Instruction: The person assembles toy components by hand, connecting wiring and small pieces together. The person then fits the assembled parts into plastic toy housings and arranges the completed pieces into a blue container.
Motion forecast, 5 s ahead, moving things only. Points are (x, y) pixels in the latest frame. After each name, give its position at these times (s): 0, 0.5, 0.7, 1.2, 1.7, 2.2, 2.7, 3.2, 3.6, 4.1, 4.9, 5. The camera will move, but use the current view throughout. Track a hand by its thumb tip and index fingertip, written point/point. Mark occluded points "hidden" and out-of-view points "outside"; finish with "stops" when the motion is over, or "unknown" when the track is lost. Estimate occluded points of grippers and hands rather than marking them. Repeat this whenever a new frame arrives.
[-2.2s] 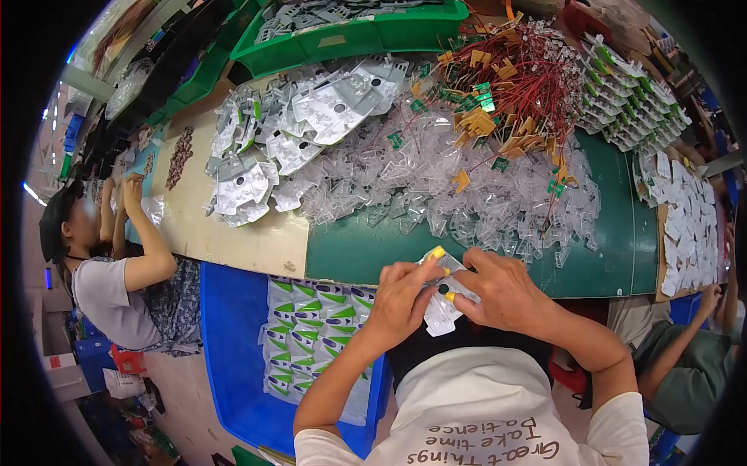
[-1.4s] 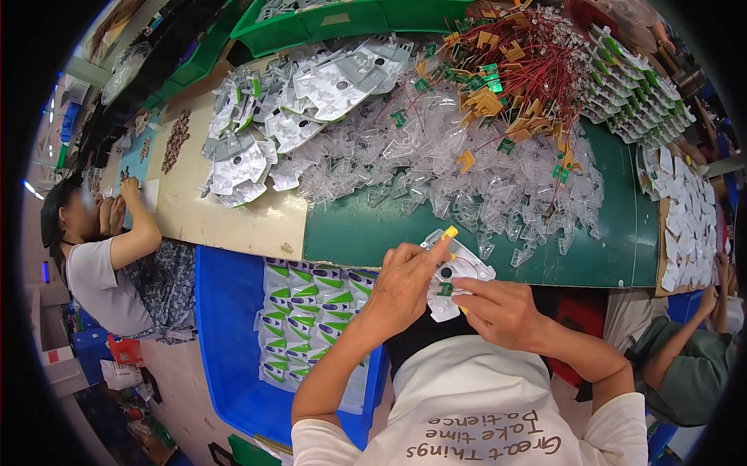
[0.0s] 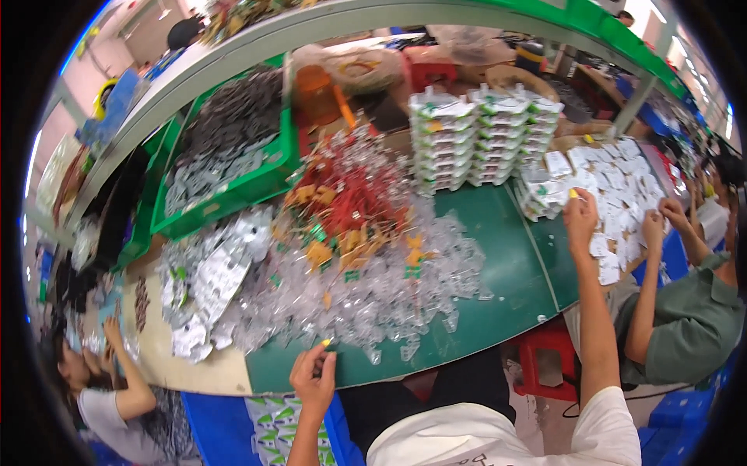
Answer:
white and gray toy housing: (191, 338) (191, 338) (191, 338) (191, 338) (191, 338) (191, 338) (191, 338) (191, 338) (191, 338) (182, 338) (307, 391) (346, 388)
red wire with green circuit board: hidden (411, 272) (418, 267) (461, 260) (405, 282) (382, 328) (380, 346) (386, 348) (392, 355) (386, 352) (376, 348) (365, 367)
left hand: (328, 355)/(322, 347) (328, 361)/(323, 354) (330, 359)/(324, 352) (329, 359)/(323, 352) (349, 361)/(341, 347) (340, 350)/(338, 327) (355, 358)/(351, 354) (358, 356)/(346, 343) (365, 350)/(378, 327) (196, 349)/(188, 330) (321, 413)/(317, 404) (362, 414)/(360, 404)
right hand: (572, 196)/(572, 191) (437, 236)/(438, 234) (429, 231)/(438, 236) (474, 229)/(469, 231) (423, 271)/(421, 267) (414, 321)/(410, 316) (377, 350)/(369, 341) (370, 353)/(363, 347) (383, 347)/(377, 345) (384, 178)/(370, 184) (375, 337)/(371, 330) (371, 370)/(367, 364)

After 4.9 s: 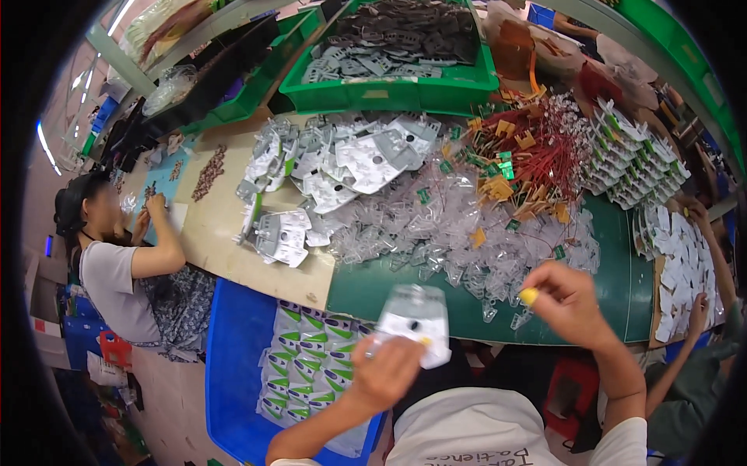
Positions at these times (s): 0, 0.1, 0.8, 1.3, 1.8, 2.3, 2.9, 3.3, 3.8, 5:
white and gray toy housing: (414, 326) (447, 337) (448, 342) (445, 339) (452, 340) (450, 342) (453, 343) (450, 339) (457, 344) (461, 342)
red wire with green circuit board: (522, 305) (483, 322) hidden hidden hidden hidden hidden hidden hidden hidden
clear plastic insert: hidden hidden hidden hidden (432, 282) (408, 284) (409, 297) (439, 321) (450, 321) (457, 311)
left hand: (408, 356)/(415, 344) (442, 370)/(450, 358) (433, 283)/(429, 265) (431, 289)/(439, 264) (422, 307)/(432, 287) (404, 300)/(404, 284) (409, 321)/(410, 303) (429, 344)/(439, 334) (441, 346)/(450, 330) (446, 339)/(464, 307)
right hand: (530, 294)/(529, 285) (495, 326)/(494, 319) (474, 342)/(465, 332) (473, 342)/(462, 328) (478, 342)/(468, 329) (479, 343)/(467, 330) (481, 340)/(467, 331) (474, 340)/(466, 331) (474, 336)/(473, 331) (498, 353)/(484, 342)

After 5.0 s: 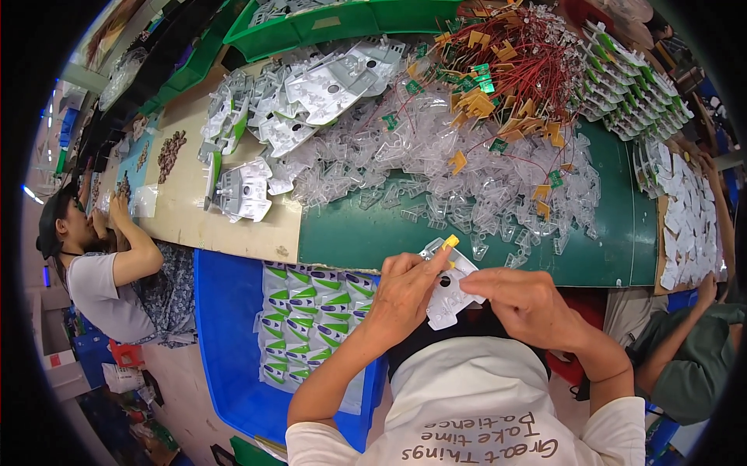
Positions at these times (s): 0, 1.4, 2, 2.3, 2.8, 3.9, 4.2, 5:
white and gray toy housing: (447, 285) (594, 204) (655, 164) stops
red wire with green circuit board: hidden hidden hidden hidden (595, 145) (495, 267) (502, 277) (484, 285)
clear plastic insert: (439, 250) (600, 175) hidden hidden hidden hidden hidden hidden
left hand: (432, 283)/(447, 244) (400, 243)/(398, 218) (405, 236)/(405, 223) (411, 232)/(410, 221) (428, 234)/(422, 226) (450, 276)/(453, 243) (471, 282)/(474, 258) (474, 289)/(475, 269)
right hand: (491, 297)/(473, 285) (632, 229)/(636, 223) (674, 190)/(676, 184) (595, 187)/(595, 177) (603, 123)/(593, 123) (531, 272)/(526, 266) (533, 279)/(529, 275) (484, 284)/(478, 276)

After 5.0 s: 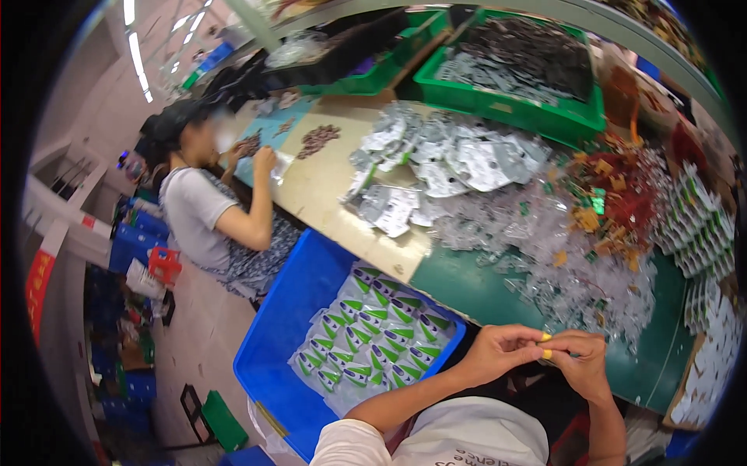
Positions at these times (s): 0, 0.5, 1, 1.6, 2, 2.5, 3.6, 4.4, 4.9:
white and gray toy housing: (358, 190) (358, 185) (379, 181) (505, 334) (501, 345) (504, 340) (505, 343) (507, 349) (506, 342)
red wire with green circuit board: (545, 353) (568, 340) (562, 352) hidden hidden hidden hidden hidden hidden
clear plastic insert: hidden hidden hidden hidden hidden (448, 243) (474, 297) (509, 324) (515, 315)
left hand: (537, 353)/(543, 339) (399, 200)/(386, 174) (379, 199)/(382, 192) (476, 363)/(486, 355) (474, 326)/(482, 324) (441, 262)/(444, 254) (463, 317)/(470, 301) (496, 342)/(505, 333) (500, 337)/(518, 313)
right hand: (546, 352)/(544, 344) (567, 329)/(569, 325) (562, 338)/(564, 336) (522, 337)/(525, 333) (520, 350)/(517, 344) (527, 346)/(523, 339) (526, 350)/(522, 340) (526, 338)/(528, 331) (522, 361)/(532, 347)

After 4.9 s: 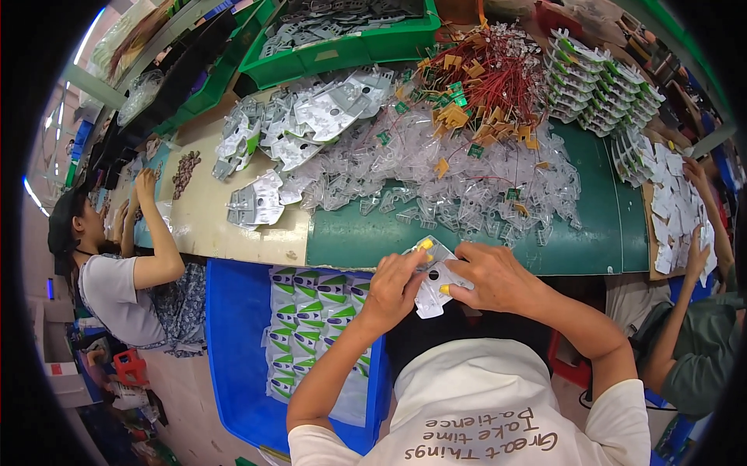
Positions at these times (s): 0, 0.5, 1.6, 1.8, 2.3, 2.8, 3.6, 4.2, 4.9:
white and gray toy housing: (433, 277) (439, 277) (644, 164) (611, 132) hidden hidden hidden hidden hidden
left hand: (422, 276)/(423, 244) (425, 277)/(434, 237) (437, 287)/(442, 276) (413, 297)/(417, 285) (359, 298)/(359, 286) (180, 187)/(177, 179) (166, 179)/(159, 174) (163, 182)/(158, 182) (154, 173)/(161, 172)
right hand: (456, 289)/(461, 271) (466, 294)/(454, 286) (662, 185)/(664, 179) (637, 150)/(639, 142) (620, 127)/(620, 109) (371, 286)/(356, 274) (409, 302)/(400, 283) (377, 269)/(368, 254) (382, 294)/(366, 282)

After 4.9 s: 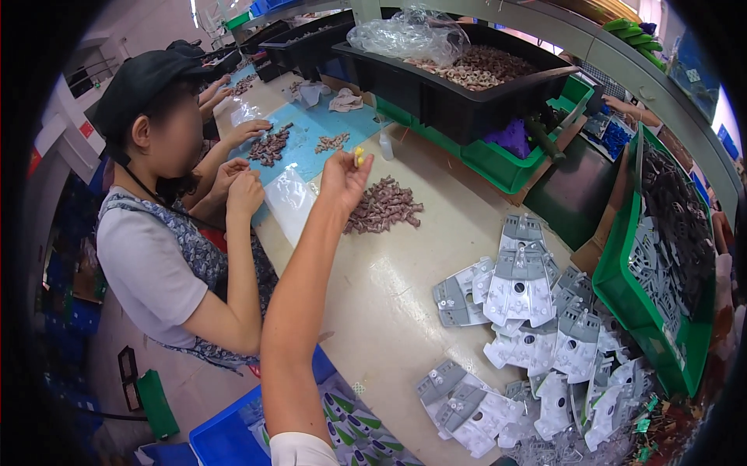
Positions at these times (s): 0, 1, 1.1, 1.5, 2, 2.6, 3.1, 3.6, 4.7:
small brown toy figure: (354, 160) (464, 402) (450, 455) outside outside outside outside outside outside
left hand: (346, 146)/(354, 152) (456, 399)/(477, 381) (433, 446)/(460, 436) outside outside outside outside outside outside

